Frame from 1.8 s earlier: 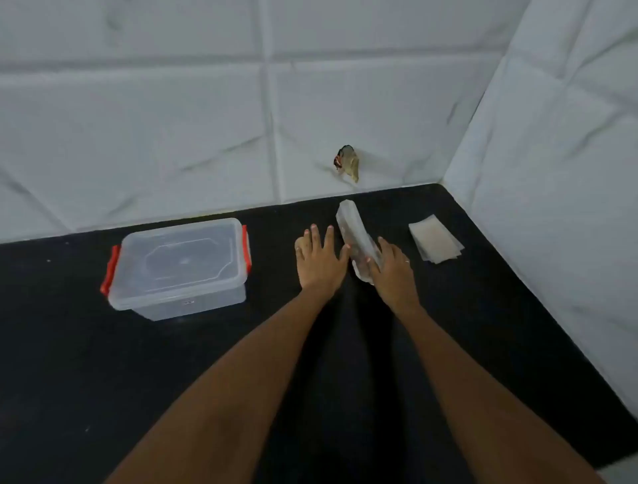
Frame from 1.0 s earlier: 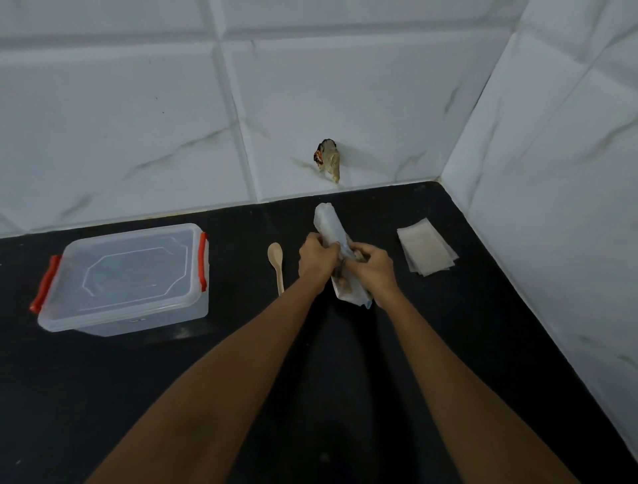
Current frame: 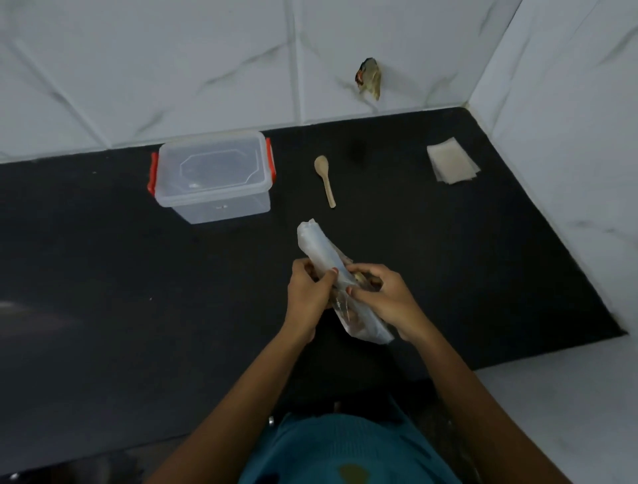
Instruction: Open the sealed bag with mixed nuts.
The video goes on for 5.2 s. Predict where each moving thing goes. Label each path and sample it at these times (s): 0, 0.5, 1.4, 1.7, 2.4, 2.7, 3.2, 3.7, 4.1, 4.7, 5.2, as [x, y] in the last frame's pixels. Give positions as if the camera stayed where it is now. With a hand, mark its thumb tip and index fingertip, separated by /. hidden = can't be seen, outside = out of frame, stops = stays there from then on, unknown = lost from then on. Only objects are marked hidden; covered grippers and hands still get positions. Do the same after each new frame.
clear zip bag of mixed nuts with blue seal: [342, 284] [333, 300] [329, 306] [329, 304] [322, 310] [319, 314] [319, 315] [318, 315] [320, 311] [332, 302] [341, 300]
left hand: [335, 268]/[319, 259] [327, 289]/[314, 282] [315, 288]/[317, 285] [308, 278]/[304, 279] [309, 279]/[302, 274] [303, 278]/[308, 281] [301, 289]/[306, 286] [311, 295]/[306, 293] [311, 287]/[307, 284] [312, 289]/[308, 288] [276, 300]/[272, 300]
right hand: [347, 289]/[344, 267] [338, 306]/[339, 284] [327, 303]/[334, 285] [327, 301]/[327, 294] [314, 299]/[314, 281] [304, 303]/[305, 285] [318, 291]/[313, 284] [318, 292]/[315, 291] [321, 286]/[319, 288] [352, 263]/[349, 264] [413, 234]/[411, 226]

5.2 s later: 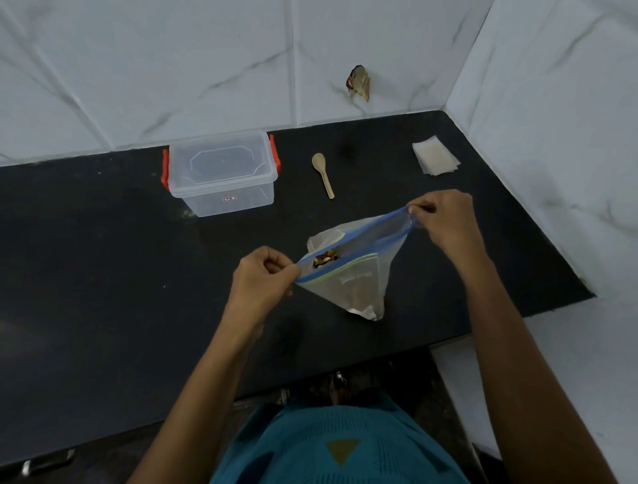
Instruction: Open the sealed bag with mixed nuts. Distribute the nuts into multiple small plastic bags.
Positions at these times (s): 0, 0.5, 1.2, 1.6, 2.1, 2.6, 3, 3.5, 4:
clear zip bag of mixed nuts with blue seal: [353, 265] [352, 262] [354, 264] [361, 231] [357, 240] [367, 245] [363, 246] stops
left hand: [297, 265]/[294, 263] [330, 254]/[307, 209] [312, 207]/[312, 200] [313, 197]/[310, 200] [309, 212]/[314, 231] [313, 216]/[318, 217] [315, 237]/[323, 214] [312, 251]/[314, 233] [329, 249]/[322, 233]
right hand: [411, 206]/[408, 201] [380, 221]/[382, 212] [405, 267]/[407, 278] [425, 198]/[422, 195] [407, 212]/[401, 213] [414, 217]/[411, 219] [420, 237]/[409, 224] [420, 229]/[415, 230] [407, 243]/[411, 226]

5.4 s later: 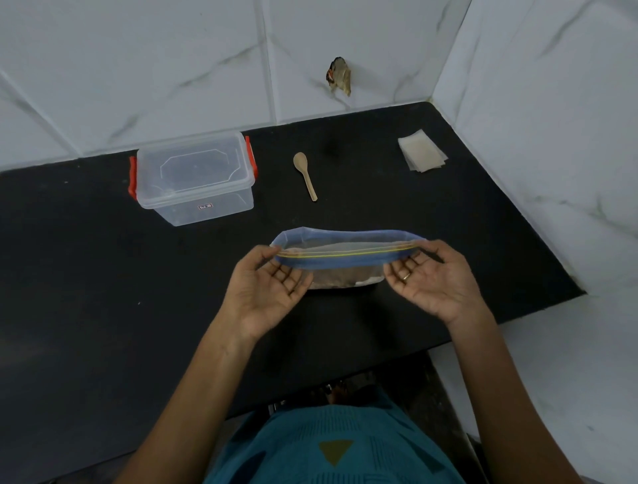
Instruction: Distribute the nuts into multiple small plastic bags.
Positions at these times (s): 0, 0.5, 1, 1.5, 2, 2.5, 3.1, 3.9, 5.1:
clear zip bag of mixed nuts with blue seal: [345, 258] [341, 268] [344, 260] [349, 272] [352, 272] [354, 260] [354, 264] [350, 265] [353, 269]
left hand: [286, 247]/[295, 246] [285, 264]/[267, 251] [278, 233]/[280, 227] [307, 252]/[302, 237] [306, 239]/[309, 228] [306, 257]/[301, 232] [299, 261]/[306, 259] [289, 256]/[305, 247] [294, 256]/[302, 270]
right hand: [412, 241]/[396, 237] [399, 250]/[407, 265] [412, 230]/[412, 223] [413, 236]/[402, 236] [409, 244]/[407, 228] [405, 248]/[413, 229] [412, 260]/[410, 262] [412, 251]/[411, 240] [412, 257]/[417, 253]

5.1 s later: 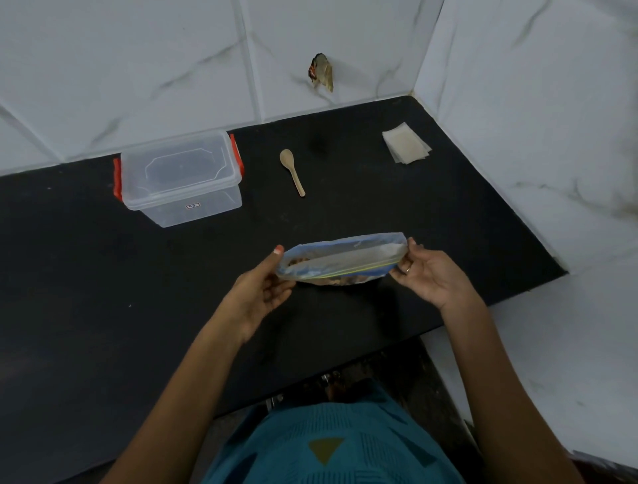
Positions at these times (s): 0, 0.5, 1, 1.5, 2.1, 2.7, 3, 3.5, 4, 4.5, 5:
clear zip bag of mixed nuts with blue seal: [342, 259] [339, 265] [339, 262] [337, 255] [335, 258] [347, 263] [343, 263] [344, 263] [346, 258] [349, 248] [351, 256]
left hand: [283, 248]/[293, 263] [292, 261]/[277, 256] [291, 248]/[287, 239] [272, 233]/[277, 224] [289, 253]/[283, 236] [296, 268]/[294, 247] [292, 244]/[290, 236] [298, 242]/[304, 236] [300, 229]/[300, 210] [305, 250]/[301, 225] [300, 256]/[298, 252]
right hand: [399, 244]/[404, 240] [392, 254]/[393, 236] [383, 248]/[396, 232] [393, 236]/[399, 231] [398, 236]/[393, 232] [404, 234]/[401, 228] [405, 244]/[401, 234] [399, 248]/[392, 232] [409, 236]/[408, 222] [397, 235]/[399, 225] [397, 247]/[405, 254]

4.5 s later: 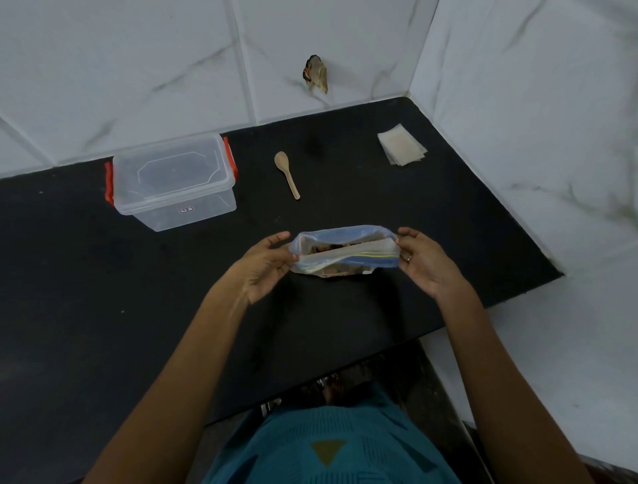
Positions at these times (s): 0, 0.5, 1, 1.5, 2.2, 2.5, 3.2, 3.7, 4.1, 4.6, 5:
clear zip bag of mixed nuts with blue seal: [343, 252] [345, 260] [341, 261] [339, 267] [340, 267] [341, 269] [345, 263] [343, 271] [347, 284] [345, 276] [343, 261]
left hand: [298, 255]/[295, 229] [293, 261]/[292, 257] [292, 259]/[297, 252] [288, 248]/[295, 250] [302, 284]/[302, 257] [300, 274]/[298, 262] [288, 254]/[304, 255] [310, 281]/[306, 267] [310, 279]/[288, 268] [295, 260]/[291, 254] [290, 244]/[288, 245]
right hand: [392, 239]/[393, 229] [391, 251]/[400, 257] [397, 252]/[394, 251] [396, 258]/[392, 252] [389, 253]/[381, 251] [384, 263]/[385, 249] [395, 263]/[382, 253] [377, 268]/[373, 254] [392, 267]/[401, 248] [397, 257]/[397, 246] [394, 258]/[396, 249]

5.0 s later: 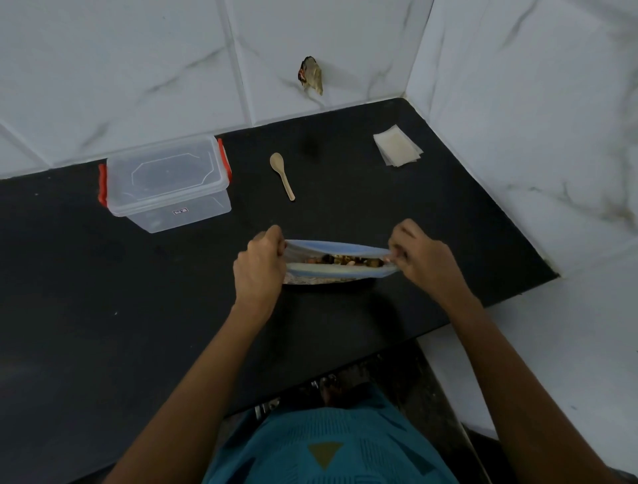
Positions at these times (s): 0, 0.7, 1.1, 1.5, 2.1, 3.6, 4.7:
clear zip bag of mixed nuts with blue seal: [336, 262] [342, 261] [340, 267] [341, 266] [344, 260] [337, 264] [337, 281]
left hand: [282, 245]/[280, 247] [292, 264]/[295, 247] [292, 252]/[292, 237] [296, 247]/[297, 238] [298, 258]/[289, 240] [286, 263]/[293, 255] [299, 287]/[283, 281]
right hand: [387, 259]/[389, 250] [391, 247]/[384, 237] [389, 256]/[391, 251] [385, 252]/[387, 238] [393, 255]/[395, 238] [387, 265]/[385, 263] [381, 269]/[386, 252]

